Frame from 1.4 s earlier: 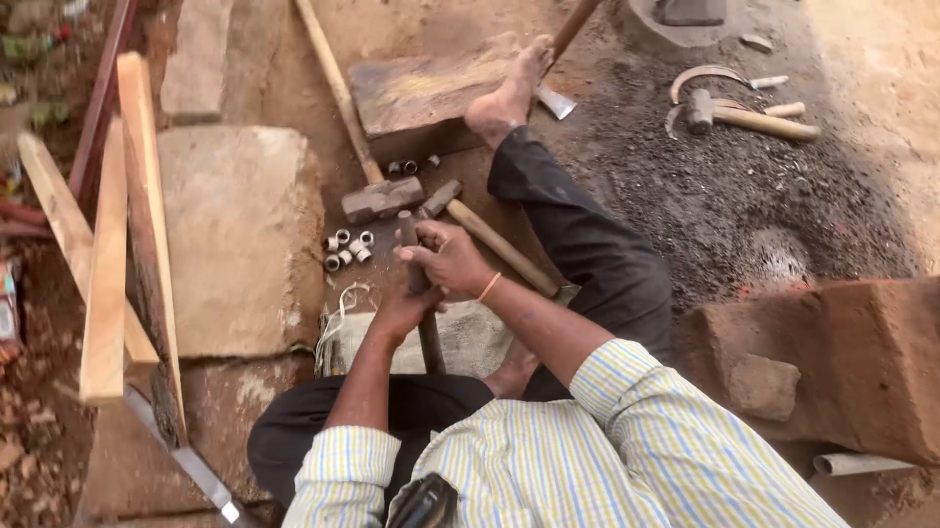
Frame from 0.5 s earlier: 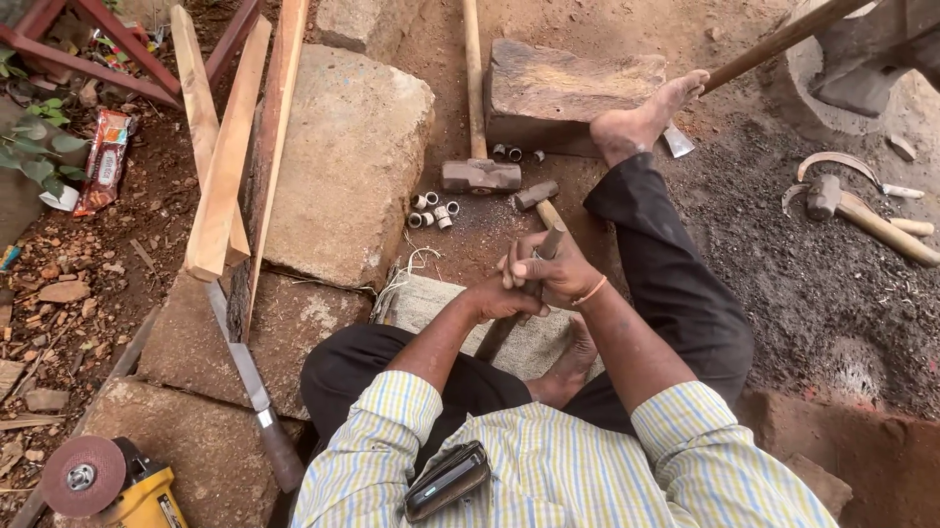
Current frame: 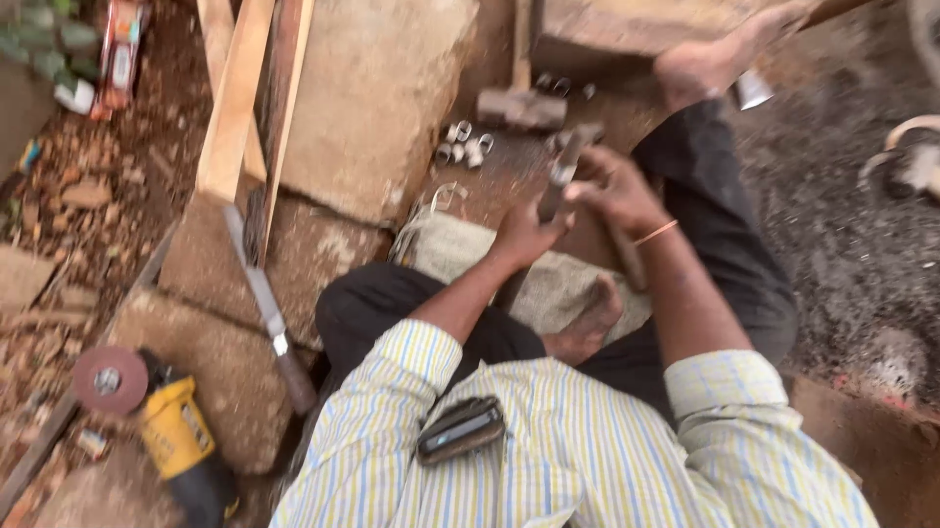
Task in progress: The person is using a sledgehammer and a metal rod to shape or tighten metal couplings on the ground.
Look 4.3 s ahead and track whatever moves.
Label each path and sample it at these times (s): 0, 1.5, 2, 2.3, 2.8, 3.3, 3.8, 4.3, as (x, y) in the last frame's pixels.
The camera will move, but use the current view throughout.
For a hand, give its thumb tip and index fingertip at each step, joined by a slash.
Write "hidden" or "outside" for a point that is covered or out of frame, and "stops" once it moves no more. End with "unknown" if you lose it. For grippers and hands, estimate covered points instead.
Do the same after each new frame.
long metal rod: (539, 223) (514, 225) (520, 227) (521, 225) (523, 225) (523, 226) (525, 226) (530, 230)
short wooden-handled hammer: (609, 220) (583, 161) (574, 167) (646, 149) (644, 142) (629, 148) (590, 167) (571, 200)
silver metal coupling: (561, 175) (515, 159) (521, 162) (520, 158) (522, 157) (522, 160) (526, 160) (527, 166)
left hand: (570, 218)/(561, 208) (518, 210)/(508, 214) (521, 209)/(519, 216) (531, 211)/(518, 213) (538, 212)/(513, 208) (536, 213)/(514, 208) (539, 216)/(524, 215) (554, 229)/(527, 220)
right hand: (570, 189)/(569, 156) (578, 210)/(583, 203) (570, 208)/(579, 208) (599, 190)/(603, 191) (621, 190)/(614, 169) (604, 197)/(605, 190) (577, 205)/(588, 203) (579, 234)/(597, 228)

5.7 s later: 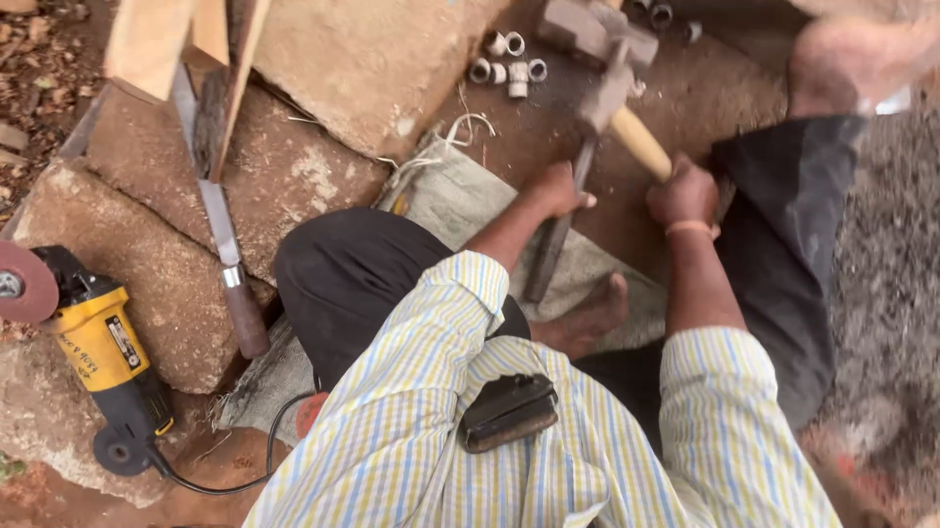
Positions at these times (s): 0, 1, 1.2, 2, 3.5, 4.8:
long metal rod: (574, 179) (581, 169) (600, 186) (557, 203) (548, 198) (564, 201)
short wooden-handled hammer: (642, 144) (659, 160) (644, 194) stops
silver metal coupling: hidden (642, 54) (676, 80) (746, 181) hidden (670, 9)
silver metal coupling: (538, 70) (538, 70) (538, 70) (538, 70) (538, 70) (665, 88)
left hand: (590, 213)/(568, 202) (609, 170)/(599, 141) (627, 208)/(614, 205) (572, 230)/(556, 220) (570, 222)/(548, 219) (577, 231)/(562, 223)
right hand: (652, 187)/(662, 170) (653, 166)/(693, 142) (687, 113)/(698, 78) (717, 247)/(806, 175) (662, 124)/(672, 114) (702, 86)/(688, 44)

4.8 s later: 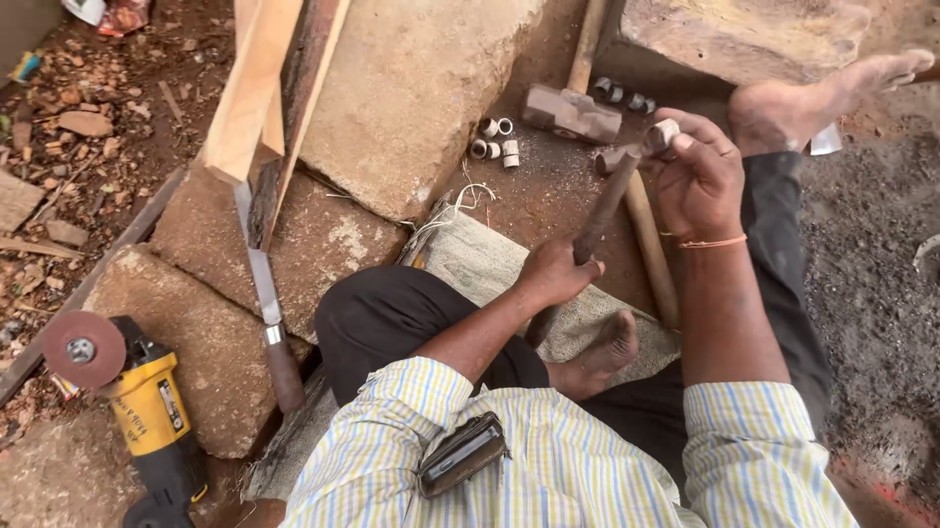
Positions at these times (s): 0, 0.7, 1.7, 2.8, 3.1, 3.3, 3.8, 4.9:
long metal rod: (585, 246) (576, 263) (531, 215) (552, 215) (584, 231) (585, 226) (577, 254) (552, 255)
short wooden-handled hammer: (642, 223) (642, 223) (626, 200) (658, 192) outside outside outside (684, 299)
silver metal coupling: (661, 138) (629, 169) (555, 130) (589, 118) (658, 135) (655, 125) (629, 162) (562, 148)
left hand: (601, 269)/(585, 265) (609, 264)/(586, 261) (547, 197)/(530, 209) (574, 190)/(560, 205) (616, 214)/(609, 210) (616, 219)/(606, 218) (600, 272)/(575, 250) (575, 236)/(569, 229)
right hand: (682, 138)/(666, 114) (629, 197)/(638, 170) (627, 250)/(641, 230) (641, 248)/(647, 233) (865, 251)/(932, 209) (830, 258)/(902, 233) (880, 377)/outside (657, 317)/(689, 263)

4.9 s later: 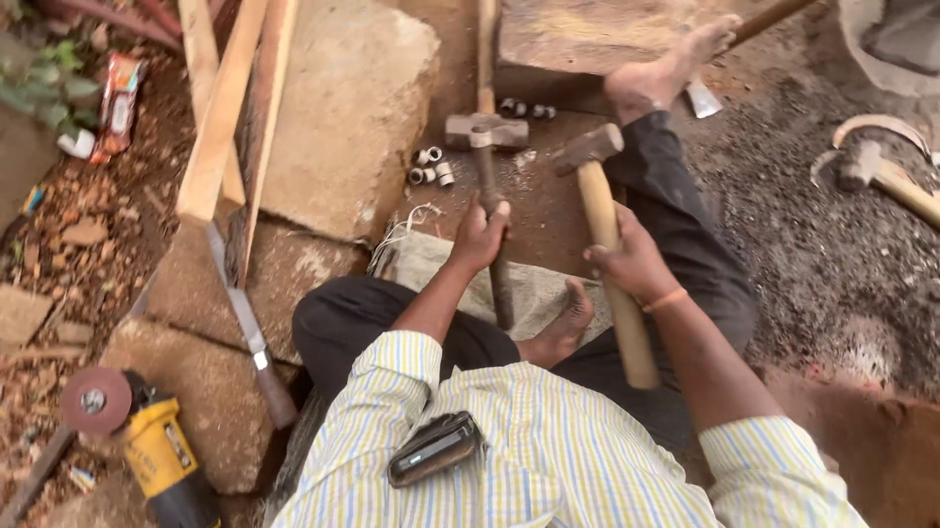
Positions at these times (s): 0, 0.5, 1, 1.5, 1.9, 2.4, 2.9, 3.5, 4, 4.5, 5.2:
long metal rod: (492, 227) (461, 224) (473, 234) (477, 229) (483, 244) (488, 230) (483, 237) (489, 241) stops
short wooden-handled hammer: (607, 235) (583, 244) (581, 253) (582, 252) (580, 250) (594, 207) (521, 188) (543, 181) (540, 196) (536, 197) (551, 183)
silver metal coupling: (480, 139) (467, 147) (477, 163) (481, 156) (478, 163) (486, 153) (488, 159) (490, 167) hidden hidden (498, 173)
left hand: (505, 206)/(501, 204) (472, 208)/(453, 205) (480, 217)/(463, 217) (484, 212)/(467, 208) (489, 219)/(476, 221) (493, 222)/(476, 224) (490, 231)/(478, 234) (498, 226)/(486, 233) (499, 229)/(493, 232) (503, 222)/(496, 233) (494, 222)/(495, 228)
right hand: (586, 253)/(601, 202) (575, 266)/(577, 226) (571, 269)/(575, 234) (571, 263)/(579, 239) (569, 265)/(577, 248) (579, 229)/(585, 213) (532, 215)/(540, 203) (539, 200)/(547, 211) (539, 224)/(551, 227) (538, 219)/(553, 216) (555, 209)/(564, 215)

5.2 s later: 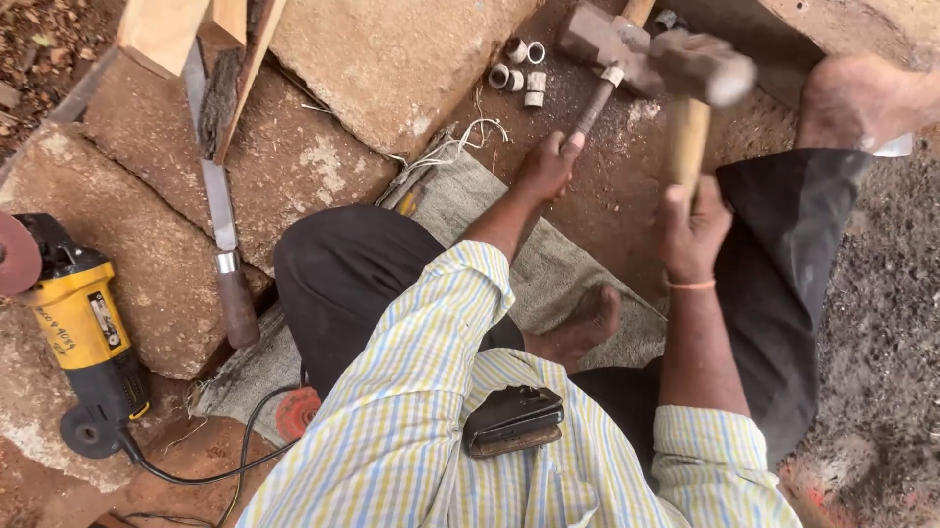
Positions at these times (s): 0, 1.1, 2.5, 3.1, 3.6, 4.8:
short wooden-handled hammer: (687, 147) (757, 155) (660, 139) (711, 130) (662, 139) (794, 146)
left hand: (575, 141)/(569, 143) (569, 140)/(569, 156) (577, 142)/(570, 150) (581, 149)/(563, 142) (578, 146)/(566, 143) (593, 144)/(561, 132)
right hand: (673, 187)/(673, 192) (724, 200)/(709, 180) (658, 166)/(650, 185) (704, 176)/(683, 181) (655, 179)/(643, 191) (733, 188)/(717, 169)

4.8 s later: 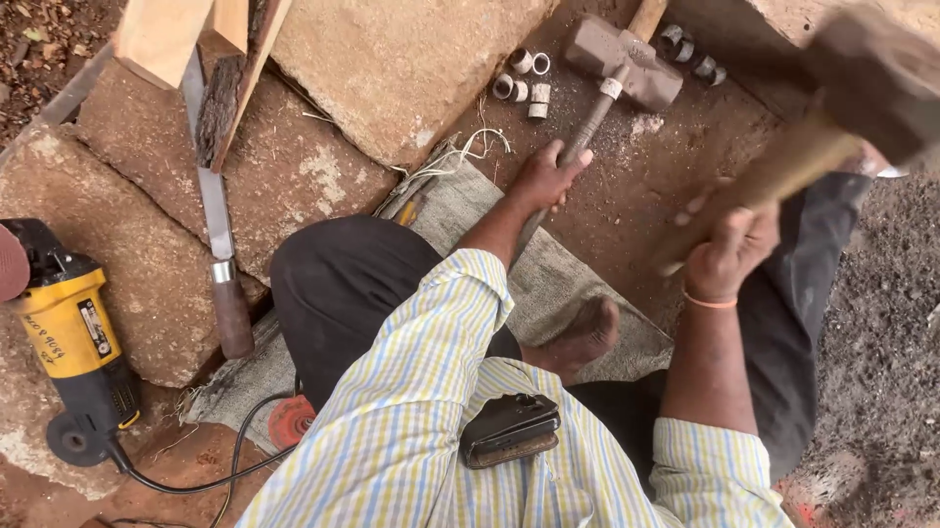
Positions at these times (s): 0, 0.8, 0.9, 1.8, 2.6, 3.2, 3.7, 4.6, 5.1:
short wooden-handled hammer: (786, 164) (636, 155) (659, 152) (632, 157) (765, 172) (780, 173) (731, 172) (730, 158) (692, 158)
left hand: (589, 155)/(557, 142) (570, 146)/(566, 158) (569, 148)/(564, 157) (571, 144)/(566, 150) (570, 145)/(558, 143) (573, 140)/(563, 154) (569, 143)/(552, 140) (570, 143)/(564, 157) (570, 134)/(572, 163)
right hand: (727, 204)/(711, 183) (633, 186)/(642, 193) (646, 192)/(646, 204) (634, 195)/(640, 199) (697, 214)/(679, 193) (708, 214)/(700, 191) (685, 228)/(679, 194) (693, 206)/(674, 196) (675, 199)/(662, 199)

